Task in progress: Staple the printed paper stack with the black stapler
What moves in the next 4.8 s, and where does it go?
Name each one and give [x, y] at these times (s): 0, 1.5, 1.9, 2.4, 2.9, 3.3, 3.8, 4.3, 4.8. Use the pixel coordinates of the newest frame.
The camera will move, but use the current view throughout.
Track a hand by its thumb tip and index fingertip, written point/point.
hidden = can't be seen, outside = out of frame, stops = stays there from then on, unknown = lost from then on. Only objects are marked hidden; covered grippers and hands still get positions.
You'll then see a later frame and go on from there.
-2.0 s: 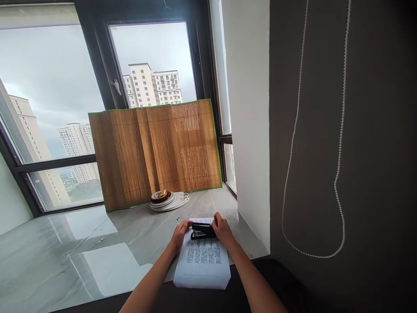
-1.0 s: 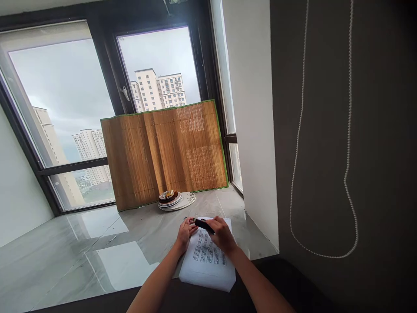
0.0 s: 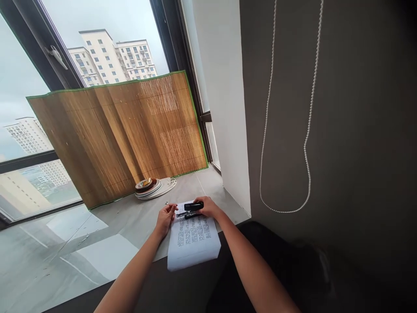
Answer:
left hand: [176, 205]/[177, 206] [176, 205]/[178, 210] [171, 203]/[172, 210] [166, 208]/[167, 202] [167, 208]/[171, 205] [174, 210]/[175, 209] [185, 215]/[182, 214] stops
right hand: [197, 214]/[192, 206] [208, 197]/[203, 194] [217, 196]/[213, 194] [210, 198]/[206, 199] [205, 194]/[202, 194] [194, 213]/[192, 206] stops

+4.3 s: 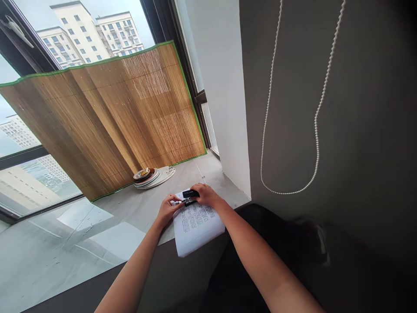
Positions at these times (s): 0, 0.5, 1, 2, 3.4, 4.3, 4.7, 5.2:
black stapler: [191, 197] [190, 196] [191, 195] [188, 199] [209, 178] stops
left hand: [185, 202]/[181, 202] [185, 201]/[180, 202] [184, 202]/[180, 201] [183, 204]/[181, 200] [199, 198]/[202, 189] [201, 199]/[206, 188] stops
right hand: [193, 199]/[190, 194] [193, 199]/[190, 194] [193, 198]/[190, 192] [190, 202]/[186, 196] [209, 179]/[203, 174] [206, 180]/[202, 176] stops

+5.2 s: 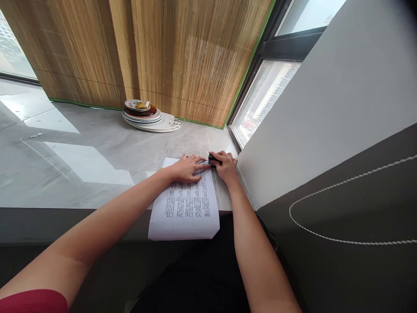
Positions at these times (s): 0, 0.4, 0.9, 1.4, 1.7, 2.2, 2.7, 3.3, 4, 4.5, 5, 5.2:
black stapler: [214, 160] [213, 160] [220, 156] [198, 167] [205, 171] [205, 171] [205, 171] [186, 168] [188, 171] [195, 157] stops
left hand: [200, 177]/[211, 168] [200, 177]/[210, 168] [200, 174]/[209, 167] [155, 129]/[158, 130] [153, 125]/[150, 138] [115, 117]/[122, 135] [155, 123]/[149, 136] [185, 141]/[174, 148] [176, 138]/[168, 144] [173, 131]/[184, 136] [184, 145]/[190, 143] [185, 148]/[191, 145]
right hand: [215, 159]/[209, 153] [214, 160]/[207, 155] [226, 160]/[224, 147] [196, 172]/[199, 162] [210, 156]/[210, 152] [158, 153]/[157, 146] [195, 151]/[193, 148] [189, 175]/[186, 166] [197, 169]/[193, 160] [200, 162]/[192, 154] [197, 158]/[191, 155] [198, 158]/[192, 155]

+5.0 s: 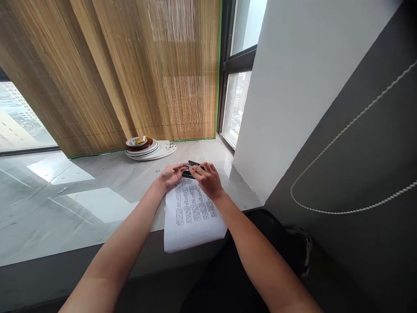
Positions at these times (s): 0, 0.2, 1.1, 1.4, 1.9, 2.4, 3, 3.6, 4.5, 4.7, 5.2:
black stapler: [194, 170] [194, 169] [197, 168] [194, 183] [197, 186] [197, 186] [197, 186] [197, 178] [209, 171] [207, 172] [206, 173]
left hand: [182, 164]/[187, 160] [183, 166]/[188, 162] [185, 166]/[186, 164] [182, 157]/[182, 158] [191, 166]/[192, 168] [164, 168]/[164, 166] [159, 170]/[163, 168] [165, 165]/[168, 164] [186, 158]/[188, 159] [183, 160]/[183, 160] [192, 168]/[192, 163]
right hand: [195, 172]/[189, 171] [195, 171]/[190, 170] [202, 170]/[196, 168] [195, 187]/[194, 180] [191, 168]/[187, 166] [217, 164]/[214, 164] [209, 163]/[207, 165] [197, 183]/[197, 177] [207, 176]/[209, 171] [205, 177]/[206, 172] [205, 178]/[205, 174]

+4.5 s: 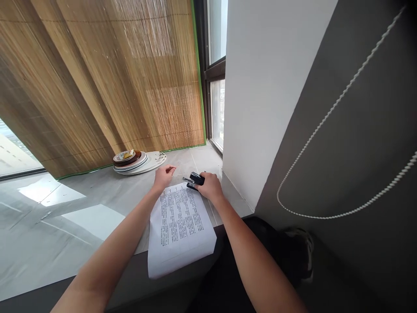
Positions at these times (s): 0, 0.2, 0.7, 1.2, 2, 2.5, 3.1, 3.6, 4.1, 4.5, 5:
black stapler: [196, 181] [194, 182] [193, 184] [192, 185] [197, 185] [191, 190] [204, 174] [203, 175] stops
left hand: [175, 169]/[177, 170] [169, 172]/[170, 172] [178, 181]/[178, 175] [184, 189]/[185, 186] [182, 191]/[183, 191] [186, 188]/[182, 185] [190, 189]/[195, 183] [190, 190]/[200, 186] stops
right hand: [195, 186]/[197, 181] [193, 187]/[194, 182] [193, 188]/[194, 184] [194, 191]/[192, 185] [198, 190]/[194, 184] [191, 193]/[188, 187] [204, 177]/[198, 170] [201, 179]/[194, 171] [201, 177]/[192, 173] stops

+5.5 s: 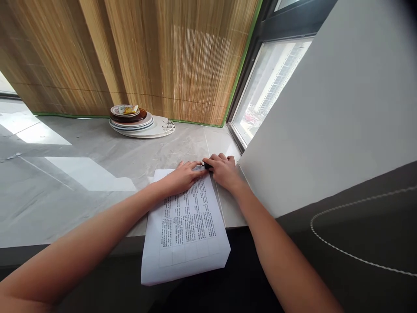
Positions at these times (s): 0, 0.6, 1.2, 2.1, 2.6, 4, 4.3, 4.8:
black stapler: [210, 165] [189, 178] [187, 180] [187, 180] [187, 180] [195, 175] [194, 173] [196, 169]
left hand: [199, 176]/[209, 174] [171, 148]/[179, 149] [159, 146]/[162, 143] [137, 130]/[130, 135] [179, 157]/[183, 158] [177, 164]/[184, 167] [175, 165]/[182, 167] [176, 155]/[182, 153]
right hand: [214, 166]/[204, 162] [194, 184]/[194, 178] [208, 168]/[208, 161] [189, 164]/[191, 154] [199, 165]/[200, 158] [213, 176]/[197, 168] [212, 175]/[195, 168] [196, 177]/[193, 168]

